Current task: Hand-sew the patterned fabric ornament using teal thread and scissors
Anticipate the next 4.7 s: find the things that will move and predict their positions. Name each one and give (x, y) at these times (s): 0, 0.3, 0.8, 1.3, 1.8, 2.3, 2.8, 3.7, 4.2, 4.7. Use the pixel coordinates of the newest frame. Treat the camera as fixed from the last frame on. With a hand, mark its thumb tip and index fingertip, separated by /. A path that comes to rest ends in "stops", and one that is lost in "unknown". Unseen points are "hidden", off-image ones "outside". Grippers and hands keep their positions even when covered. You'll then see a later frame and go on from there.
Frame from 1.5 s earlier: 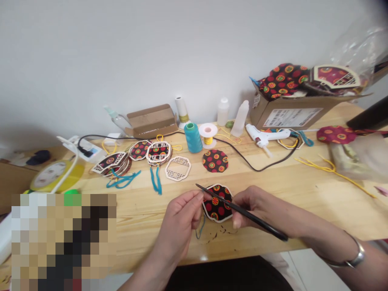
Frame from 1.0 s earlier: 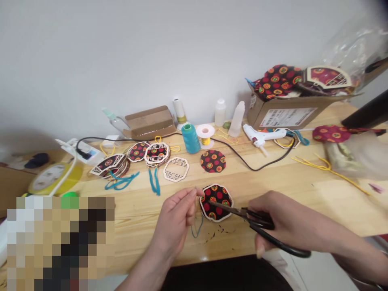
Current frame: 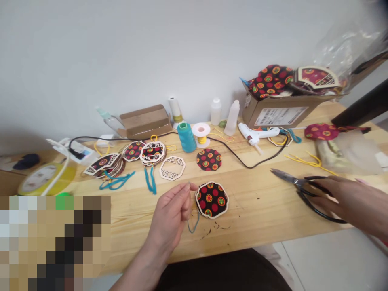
left hand: (191, 184)/(196, 188) (192, 185)/(198, 189) (192, 185)/(197, 189) (190, 182)/(194, 185) (198, 184)/(202, 191) (193, 177)/(197, 183) (194, 176)/(199, 183) (198, 180)/(206, 187) (200, 182)/(208, 189) (196, 179)/(204, 183)
right hand: (308, 191)/(315, 195) (263, 205)/(257, 203) (252, 204)/(247, 211) (210, 217)/(212, 225) (206, 181)/(206, 188) (198, 163)/(198, 170) (194, 181)/(199, 183) (197, 183)/(195, 174) (198, 181)/(201, 182) (198, 175)/(201, 178)

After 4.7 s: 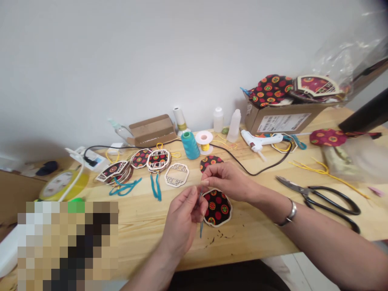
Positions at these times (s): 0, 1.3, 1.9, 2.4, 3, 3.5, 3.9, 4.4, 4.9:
strand of teal thread: (201, 227) (208, 185) (210, 187) (198, 211) (198, 195) (199, 224) (200, 231) stops
left hand: (199, 187)/(207, 191) (207, 193)/(214, 194) (201, 194)/(205, 195) (205, 196)/(203, 207) (202, 188)/(203, 191) (202, 188)/(205, 192) (201, 190)/(201, 202) (204, 194)/(206, 211) (204, 191)/(204, 197)
right hand: (201, 183)/(204, 186) (211, 172)/(214, 178) (226, 158)/(232, 163) (204, 209)/(207, 215) (211, 263)/(215, 270) (221, 290)/outside (196, 191)/(203, 202) (195, 191)/(200, 196) (197, 187)/(201, 190)

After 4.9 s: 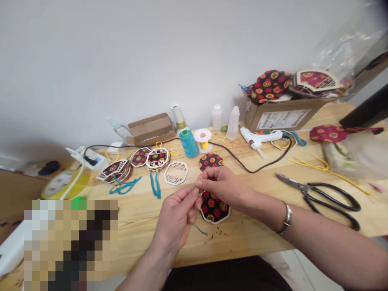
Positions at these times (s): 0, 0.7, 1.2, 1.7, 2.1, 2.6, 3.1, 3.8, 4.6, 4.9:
black-handled scissors: (312, 192) (312, 192) (314, 195) (285, 204) (244, 216) (233, 210) (233, 209) (270, 236) (323, 194) (322, 193)
left hand: (201, 188)/(202, 195) (199, 187)/(201, 188) (199, 188)/(200, 189) (202, 191)/(204, 191) (199, 191)/(202, 191) (203, 195)/(207, 194) (205, 194)/(209, 196) (181, 180)/(199, 185) (172, 181)/(198, 179) (175, 186)/(198, 178)
right hand: (195, 184)/(199, 188) (300, 191)/(305, 194) (327, 205)/(321, 195) unknown

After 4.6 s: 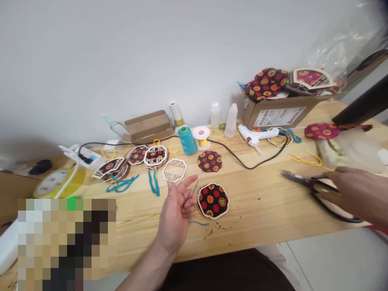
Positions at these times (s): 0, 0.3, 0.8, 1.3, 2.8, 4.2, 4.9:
left hand: (171, 178)/(197, 176) (174, 182)/(197, 174) (183, 184)/(201, 178) (203, 192)/(207, 192) (198, 183)/(198, 185) (199, 181)/(201, 181) (197, 181)/(197, 183)
right hand: (312, 185)/(321, 192) (216, 195)/(210, 178) (201, 190)/(205, 196) (202, 188)/(207, 194) (210, 168)/(211, 172) (202, 189)/(205, 194) (203, 181)/(202, 186)

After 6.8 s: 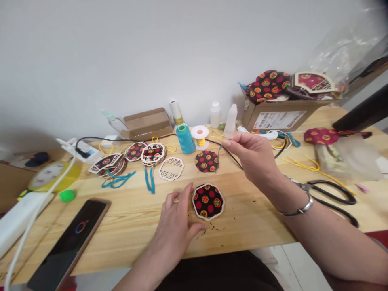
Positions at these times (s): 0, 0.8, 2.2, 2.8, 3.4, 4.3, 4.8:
left hand: (201, 221)/(192, 184) (213, 218)/(199, 178) (210, 211)/(199, 178) (210, 216)/(200, 178) (208, 210)/(202, 179) (214, 211)/(214, 181) (213, 208)/(214, 180)
right hand: (222, 142)/(225, 147) (219, 144)/(223, 150) (215, 148)/(219, 153) stops

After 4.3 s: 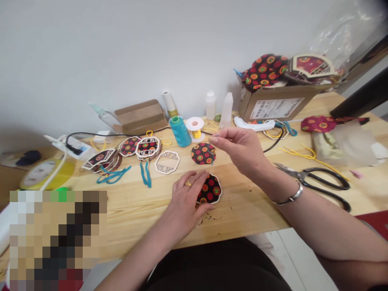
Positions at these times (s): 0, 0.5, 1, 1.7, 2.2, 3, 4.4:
left hand: (210, 202)/(210, 173) (210, 199)/(210, 172) (210, 199)/(210, 173) (212, 198)/(211, 174) (211, 200)/(212, 176) (213, 200)/(216, 177) (212, 199)/(217, 177)

